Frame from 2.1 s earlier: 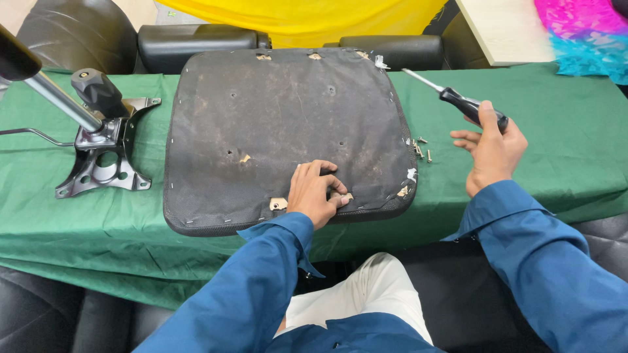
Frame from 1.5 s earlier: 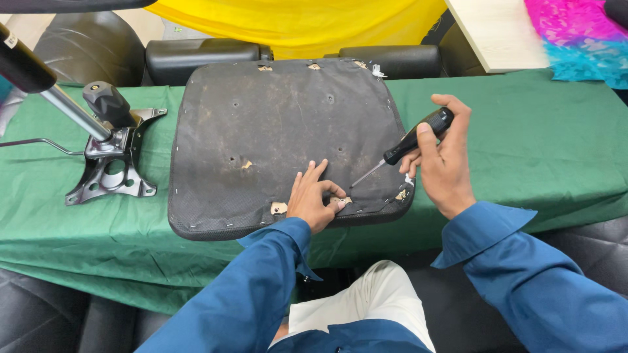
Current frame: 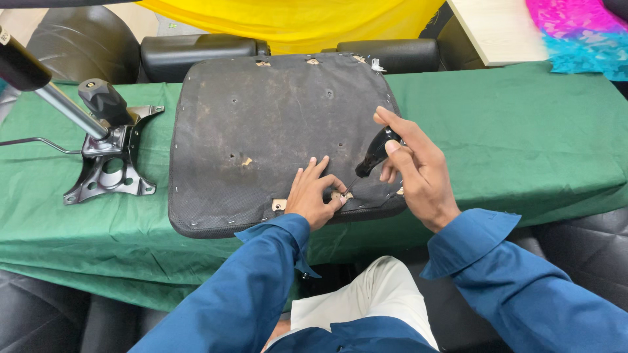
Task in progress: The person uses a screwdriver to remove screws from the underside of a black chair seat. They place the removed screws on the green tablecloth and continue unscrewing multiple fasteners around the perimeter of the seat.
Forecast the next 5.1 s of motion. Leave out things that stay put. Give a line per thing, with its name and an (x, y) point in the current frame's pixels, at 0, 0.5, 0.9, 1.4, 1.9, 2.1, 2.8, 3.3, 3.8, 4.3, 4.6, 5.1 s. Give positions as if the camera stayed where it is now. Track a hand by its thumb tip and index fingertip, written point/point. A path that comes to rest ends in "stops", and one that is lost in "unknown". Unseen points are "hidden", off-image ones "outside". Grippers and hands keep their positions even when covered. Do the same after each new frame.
right hand: (388, 147)/(380, 113) (380, 140)/(372, 113) (368, 142)/(366, 123) (369, 141)/(365, 128) (377, 145)/(371, 125) (372, 140)/(369, 122) (378, 135)/(367, 113) (371, 138)/(366, 118) (373, 135)/(367, 120) (371, 139)/(370, 116) (376, 135)/(372, 118) (370, 139)/(367, 123)

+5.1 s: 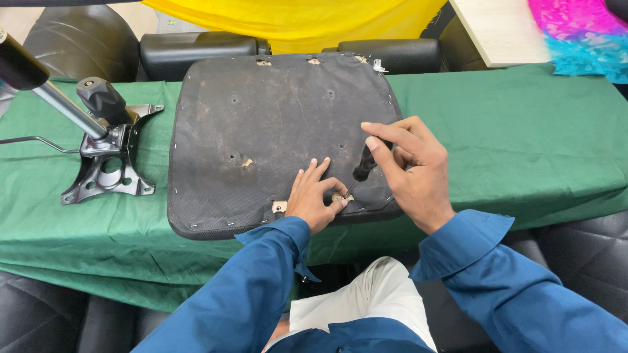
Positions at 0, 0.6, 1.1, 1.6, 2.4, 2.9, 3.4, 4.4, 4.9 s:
black-handled screwdriver: (365, 167) (369, 171) (371, 172) (370, 172) (432, 140) (462, 159) (459, 160) (444, 160) (444, 160)
small silver screw: hidden hidden hidden hidden (429, 158) (429, 158) (429, 158) (435, 165) (389, 169)
left hand: (345, 203)/(343, 196) (345, 203)/(343, 196) (345, 203)/(344, 196) (344, 203)/(343, 196) (345, 203)/(341, 196) (345, 204)/(341, 198) (346, 204)/(342, 198) (348, 205)/(343, 198) (331, 206)/(324, 185)
right hand: (372, 143)/(368, 127) (368, 145)/(368, 125) (370, 145)/(366, 129) (367, 148)/(368, 126) (477, 117)/(474, 123) (482, 170)/(472, 170) (477, 174)/(478, 186) (431, 169)/(435, 161) (440, 149)/(439, 148)

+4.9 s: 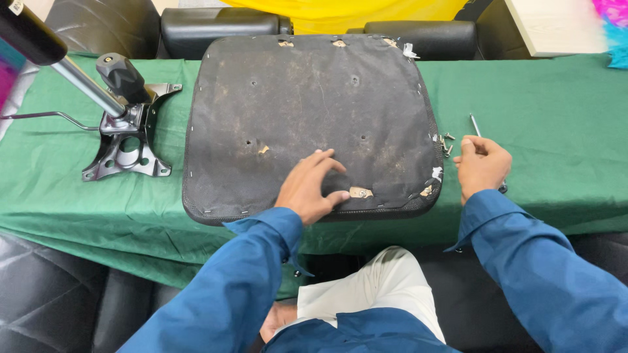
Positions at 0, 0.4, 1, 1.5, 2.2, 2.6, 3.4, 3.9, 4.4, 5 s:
black-handled screwdriver: (480, 136) (480, 136) (480, 136) (480, 136) (480, 136) (480, 136) (480, 136) (480, 136) (484, 158) (323, 182)
small silver screw: (407, 160) (350, 165) (293, 198) stops
left hand: (344, 197)/(338, 175) (283, 210)/(281, 185) (289, 208)/(286, 194) (293, 202)/(285, 198) (292, 201)/(284, 200) (294, 202)/(284, 199) (288, 202)/(284, 199) (293, 203)/(283, 204) stops
right hand: (464, 141)/(463, 139) (353, 171)/(348, 163) (297, 197)/(291, 195) (295, 197)/(289, 195) (293, 196)/(289, 195) (294, 198)/(289, 197) (288, 199)/(288, 192) (465, 145)/(484, 133) (486, 162)/(496, 170) (378, 107)/(379, 103)

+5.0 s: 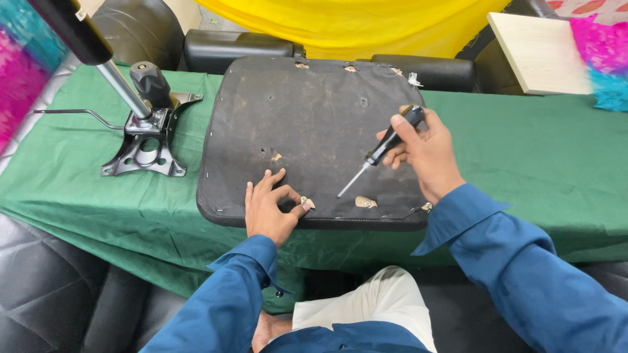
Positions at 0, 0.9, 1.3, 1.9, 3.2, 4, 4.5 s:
black-handled screwdriver: (381, 152) (312, 160) (303, 163) (308, 160) (297, 168) stops
right hand: (397, 119)/(397, 117) (313, 146)/(323, 103) (307, 150)/(303, 112) (308, 155)/(305, 123) (307, 161)/(294, 124) (304, 153)/(297, 120) (307, 148)/(297, 116)

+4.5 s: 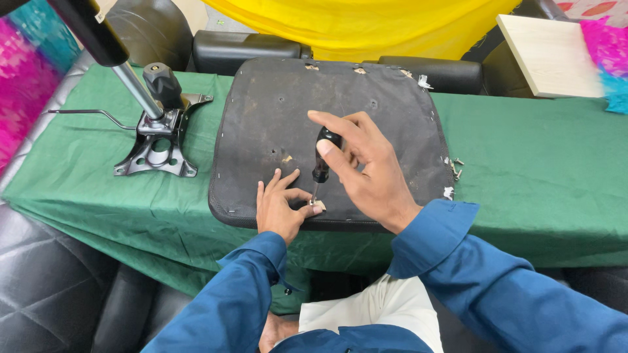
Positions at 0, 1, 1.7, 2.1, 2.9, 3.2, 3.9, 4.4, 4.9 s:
right hand: (321, 149)/(313, 117) (314, 159)/(300, 131) (325, 155)/(316, 126) (339, 149)/(322, 120) (321, 151)/(314, 131) (332, 148)/(318, 124) (324, 153)/(312, 128) (319, 149)/(314, 128) (319, 152)/(312, 132)

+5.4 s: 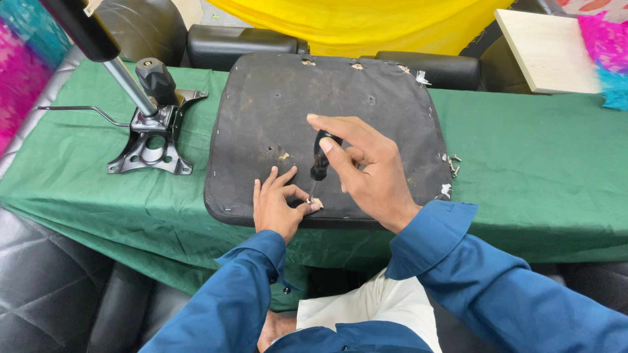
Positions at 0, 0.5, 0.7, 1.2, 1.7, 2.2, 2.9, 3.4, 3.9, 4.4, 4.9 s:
right hand: (326, 148)/(315, 123) (333, 148)/(319, 118) (318, 151)/(311, 129) (324, 149)/(318, 131) (325, 153)/(315, 128) (336, 151)/(323, 116) (328, 153)/(316, 134) (329, 154)/(313, 126) (335, 145)/(319, 120) (338, 139)/(318, 115) (336, 150)/(321, 122)

